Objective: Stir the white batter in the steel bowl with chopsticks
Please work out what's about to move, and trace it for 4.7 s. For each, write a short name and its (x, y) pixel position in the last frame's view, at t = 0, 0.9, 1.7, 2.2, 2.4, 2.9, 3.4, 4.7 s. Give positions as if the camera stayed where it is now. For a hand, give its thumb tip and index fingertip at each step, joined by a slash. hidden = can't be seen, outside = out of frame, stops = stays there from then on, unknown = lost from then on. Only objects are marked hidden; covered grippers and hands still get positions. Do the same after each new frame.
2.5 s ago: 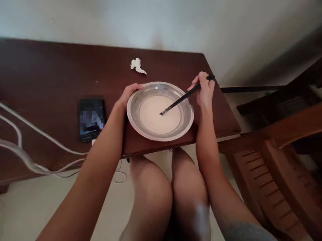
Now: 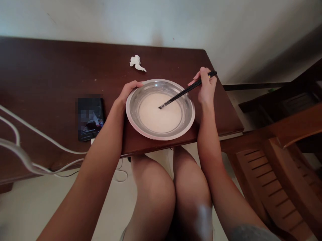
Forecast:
pair of black chopsticks: (188, 90) (179, 90) (186, 88) (185, 93) (184, 88) (185, 93) (178, 93) (187, 90)

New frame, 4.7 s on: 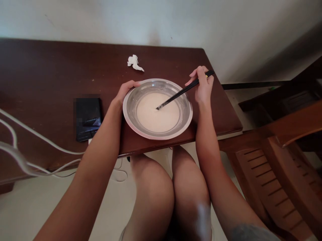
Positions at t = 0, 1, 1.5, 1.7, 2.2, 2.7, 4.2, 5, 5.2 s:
pair of black chopsticks: (185, 90) (180, 88) (183, 91) (179, 88) (187, 89) (178, 93) (177, 92) (179, 88) (182, 93)
right hand: (204, 67)/(188, 77) (202, 67)/(187, 77) (201, 68)/(187, 79) (201, 67)/(188, 78) (204, 67)/(190, 78) (198, 67)/(185, 79) (196, 68)/(184, 79) (202, 68)/(187, 77) (200, 69)/(186, 79)

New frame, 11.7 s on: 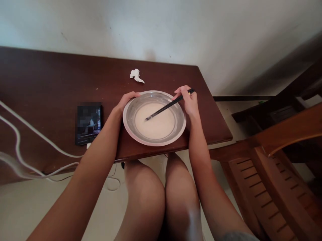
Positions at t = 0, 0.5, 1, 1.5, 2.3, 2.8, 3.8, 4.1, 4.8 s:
pair of black chopsticks: (170, 104) (176, 101) (175, 105) (170, 105) (173, 102) (178, 102) (173, 101) (170, 104) (171, 107)

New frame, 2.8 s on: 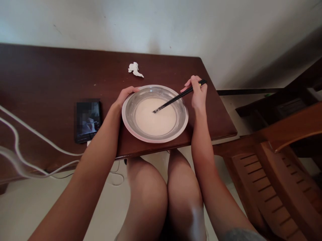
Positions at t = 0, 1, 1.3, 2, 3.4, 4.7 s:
pair of black chopsticks: (180, 96) (174, 95) (171, 99) (171, 101) (178, 100) (170, 102)
right hand: (194, 75)/(183, 86) (189, 77)/(179, 86) (187, 78)/(178, 87) (185, 79)/(178, 86) (189, 78)/(181, 87) (183, 80)/(177, 89)

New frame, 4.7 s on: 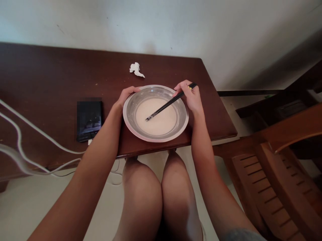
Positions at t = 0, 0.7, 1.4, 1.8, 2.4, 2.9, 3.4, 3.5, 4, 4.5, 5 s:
pair of black chopsticks: (171, 102) (180, 99) (177, 96) (179, 96) (174, 102) (174, 98) (178, 96) (181, 97) (177, 101) (173, 99) (179, 94)
right hand: (185, 80)/(178, 89) (192, 77)/(183, 88) (191, 76)/(183, 86) (194, 77)/(184, 85) (187, 79)/(179, 88) (189, 79)/(180, 87) (194, 76)/(184, 86) (196, 76)/(185, 87) (192, 78)/(182, 88) (189, 78)/(180, 87) (195, 76)/(184, 85)

